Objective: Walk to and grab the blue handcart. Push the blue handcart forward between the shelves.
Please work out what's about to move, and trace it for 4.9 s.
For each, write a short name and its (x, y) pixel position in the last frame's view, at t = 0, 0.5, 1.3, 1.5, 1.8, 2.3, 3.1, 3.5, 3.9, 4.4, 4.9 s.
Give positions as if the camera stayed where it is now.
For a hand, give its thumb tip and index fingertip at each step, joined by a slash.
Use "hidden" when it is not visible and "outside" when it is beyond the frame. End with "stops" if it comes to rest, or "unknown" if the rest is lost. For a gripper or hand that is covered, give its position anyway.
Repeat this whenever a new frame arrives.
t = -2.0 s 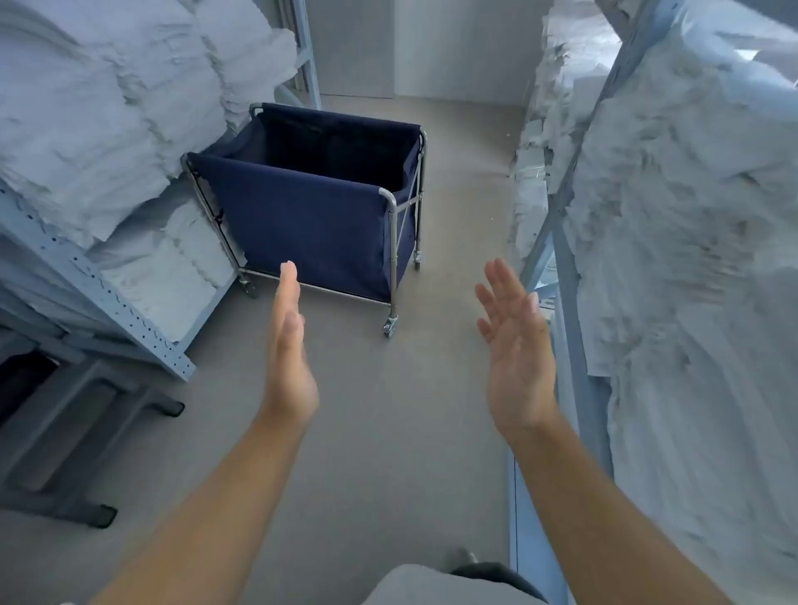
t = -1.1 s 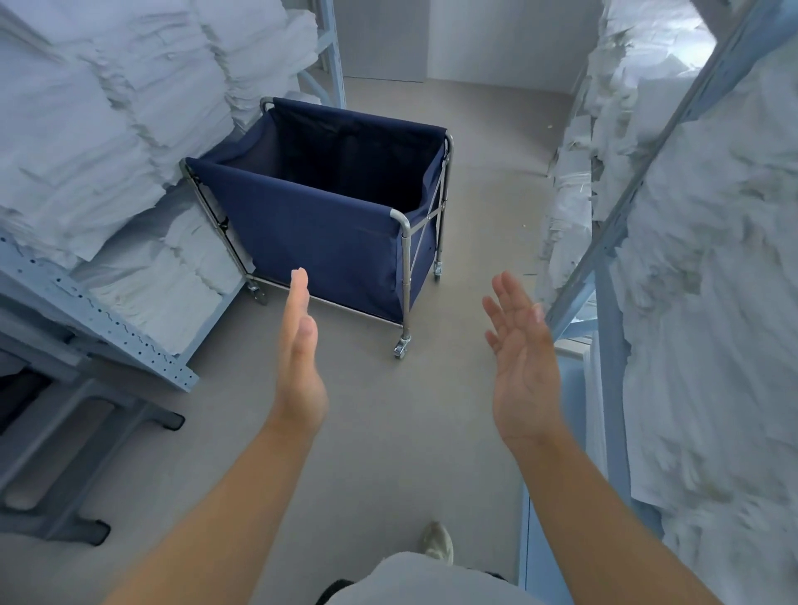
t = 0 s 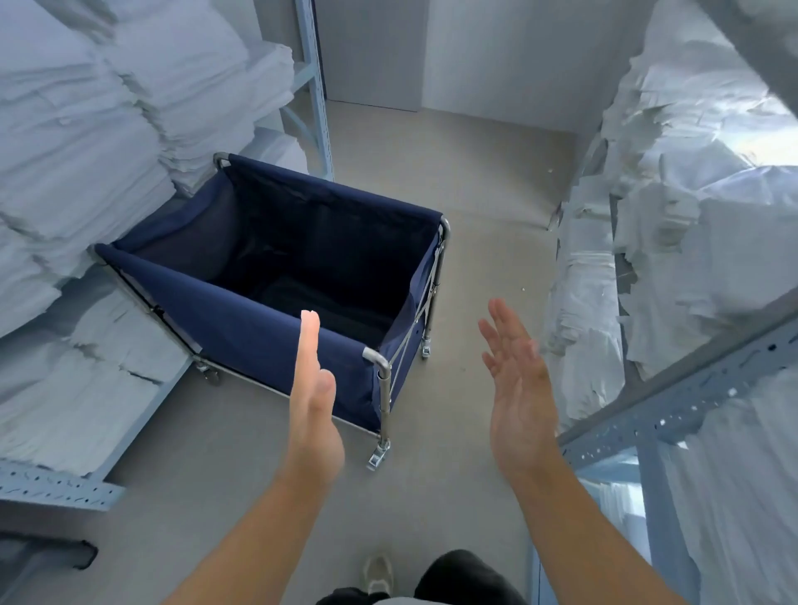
blue fabric handcart: (289, 284) (289, 284) (289, 284) (289, 284) (289, 284) (289, 284) (295, 297) (293, 298) (296, 304) (300, 307) (311, 316)
left hand: (325, 360)/(313, 312) (380, 277)/(354, 237) (406, 222)/(385, 196) (398, 210)/(369, 191) (378, 208)/(340, 192) (357, 296)/(318, 294) (371, 322)/(330, 335) (369, 353)/(331, 338) (365, 342)/(329, 351) (353, 339)/(323, 370) (358, 358)/(326, 386)
right hand: (526, 336)/(491, 298) (534, 217)/(502, 211) (515, 155)/(492, 150) (490, 139)/(468, 136) (452, 160)/(443, 149) (418, 210)/(403, 199) (420, 237)/(403, 222) (434, 229)/(407, 223) (430, 248)/(411, 230) (421, 254)/(414, 242) (435, 269)/(429, 256)

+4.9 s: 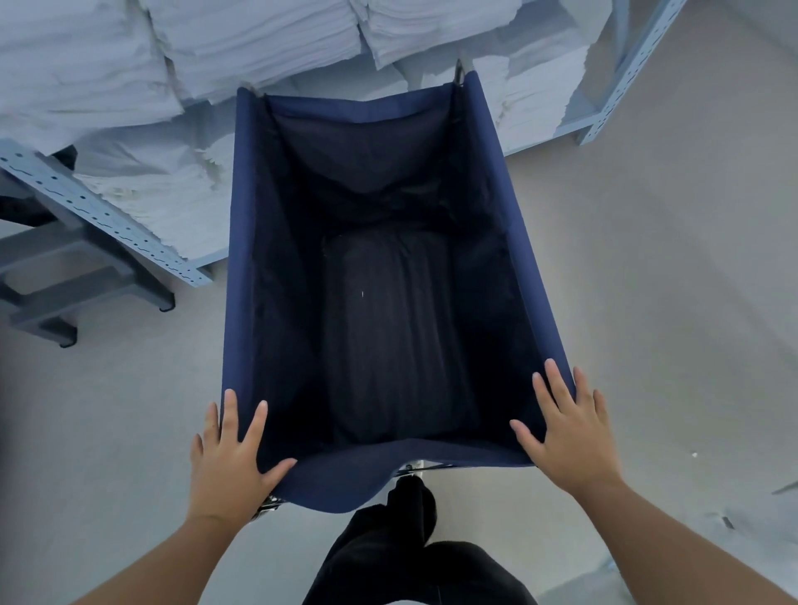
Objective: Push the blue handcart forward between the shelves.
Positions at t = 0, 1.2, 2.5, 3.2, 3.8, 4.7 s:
blue fabric handcart: (384, 293) (394, 370) (344, 434) (343, 409) (362, 381) (430, 353)
left hand: (293, 443)/(263, 420) (228, 510)/(222, 460) (132, 493)/(145, 427) (138, 439)/(155, 381) (173, 392)/(194, 335) (251, 346)/(277, 293)
right hand: (517, 421)/(540, 384) outside/(500, 573) outside outside (269, 604)/outside (344, 551)/(406, 563)

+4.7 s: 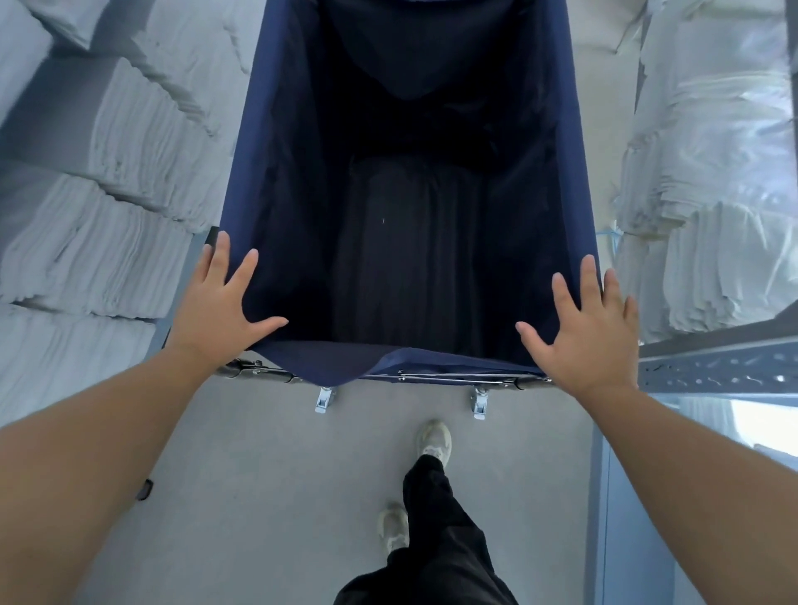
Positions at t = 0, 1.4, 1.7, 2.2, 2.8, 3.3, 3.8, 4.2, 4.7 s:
blue fabric handcart: (409, 181) (447, 48) (446, 23) outside outside outside outside outside outside
left hand: (283, 321)/(251, 252) (326, 164)/(300, 117) (328, 136)/(307, 86) (338, 96)/(318, 44) (358, 48)/outside (370, 32)/outside (382, 4)/outside outside outside
right hand: (525, 322)/(563, 281) (544, 178)/(579, 146) (540, 151)/(577, 123) (539, 112)/(576, 90) (556, 70)/(591, 45) (566, 39)/(598, 21) (572, 11)/outside outside outside

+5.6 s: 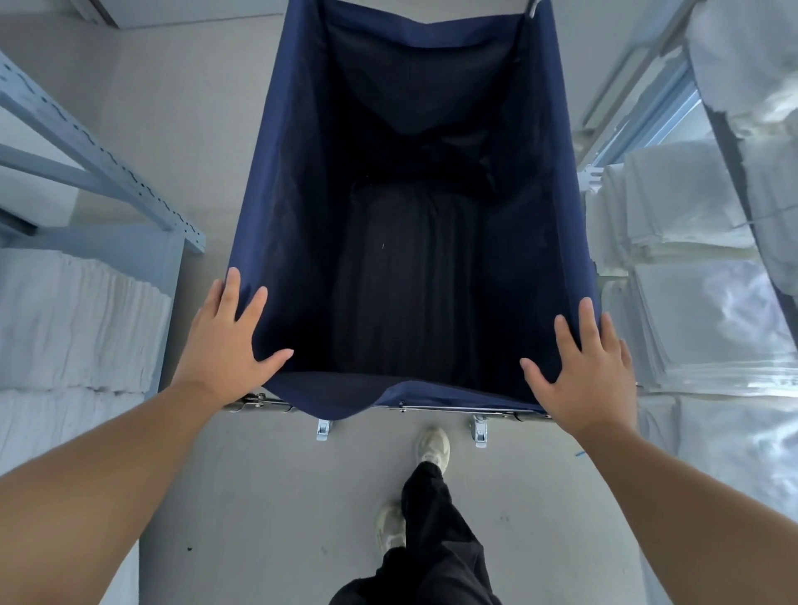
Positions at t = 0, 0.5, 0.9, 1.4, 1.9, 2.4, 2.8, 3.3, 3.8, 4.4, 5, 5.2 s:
blue fabric handcart: (415, 212) (421, 153) (428, 118) (425, 74) (419, 30) outside outside outside outside outside outside outside
left hand: (287, 350)/(258, 292) (301, 287)/(273, 231) (307, 245)/(278, 192) (307, 189)/(282, 144) (314, 134)/(288, 105) (315, 95)/(293, 65) (317, 74)/(297, 41) (317, 53)/(299, 19) (316, 31)/outside outside outside outside
right hand: (530, 360)/(565, 324) (526, 294)/(561, 262) (523, 248)/(556, 218) (510, 200)/(543, 176) (500, 155)/(533, 134) (492, 110)/(527, 96) (492, 87)/(525, 76) (490, 58)/(520, 52) (482, 41)/(512, 35) (469, 14)/(499, 1) outside outside

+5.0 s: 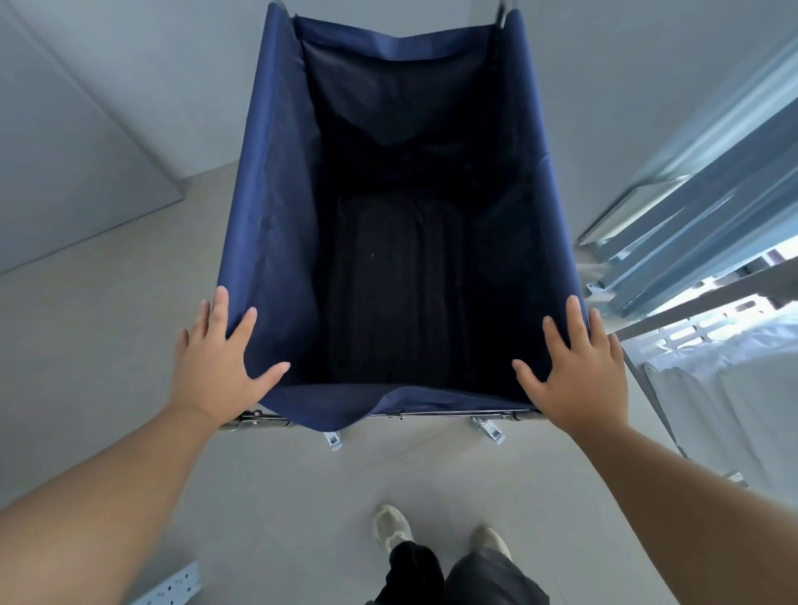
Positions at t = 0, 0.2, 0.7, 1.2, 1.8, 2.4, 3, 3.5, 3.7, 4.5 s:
blue fabric handcart: (399, 222) (390, 210) (375, 167) (362, 130) (342, 107) (316, 87) (309, 60) (311, 32) (309, 26) (308, 2)
left hand: (281, 366)/(247, 316) (274, 347)/(242, 298) (258, 299)/(229, 255) (242, 255)/(218, 218) (218, 215)/(208, 183) (196, 177)/(192, 144) (190, 149)/(186, 107) (191, 105)/(194, 78) (191, 95)/(194, 68) (194, 63)/(203, 37)
right hand: (523, 361)/(553, 325) (511, 346)/(544, 312) (482, 303)/(516, 276) (452, 263)/(488, 245) (418, 244)/(465, 231) (381, 223)/(424, 208) (354, 193)/(400, 184) (339, 157)/(388, 160) (334, 152)/(382, 154) (320, 127)/(366, 128)

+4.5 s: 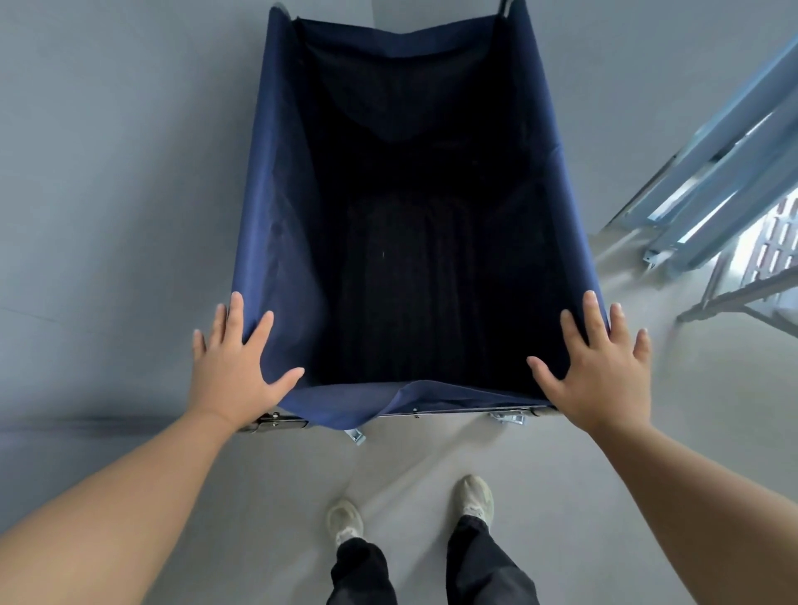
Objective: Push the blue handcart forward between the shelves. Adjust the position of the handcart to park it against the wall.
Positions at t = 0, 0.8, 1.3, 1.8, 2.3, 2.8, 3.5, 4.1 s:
blue fabric handcart: (409, 221) (361, 193) (347, 181) (357, 153) (365, 131) (379, 128) (322, 73) (321, 80)
left hand: (299, 371)/(265, 322) (248, 315)/(227, 260) (237, 289)/(218, 233) (238, 258)/(225, 209) (237, 234)/(228, 196) (239, 244)/(225, 189) (214, 188)/(230, 182) (207, 180)/(223, 171)
right hand: (538, 362)/(573, 323) (467, 329)/(511, 294) (444, 310)/(489, 284) (437, 287)/(482, 265) (435, 271)/(479, 258) (352, 189)/(391, 164) (227, 46)/(253, 30) (222, 56)/(253, 47)

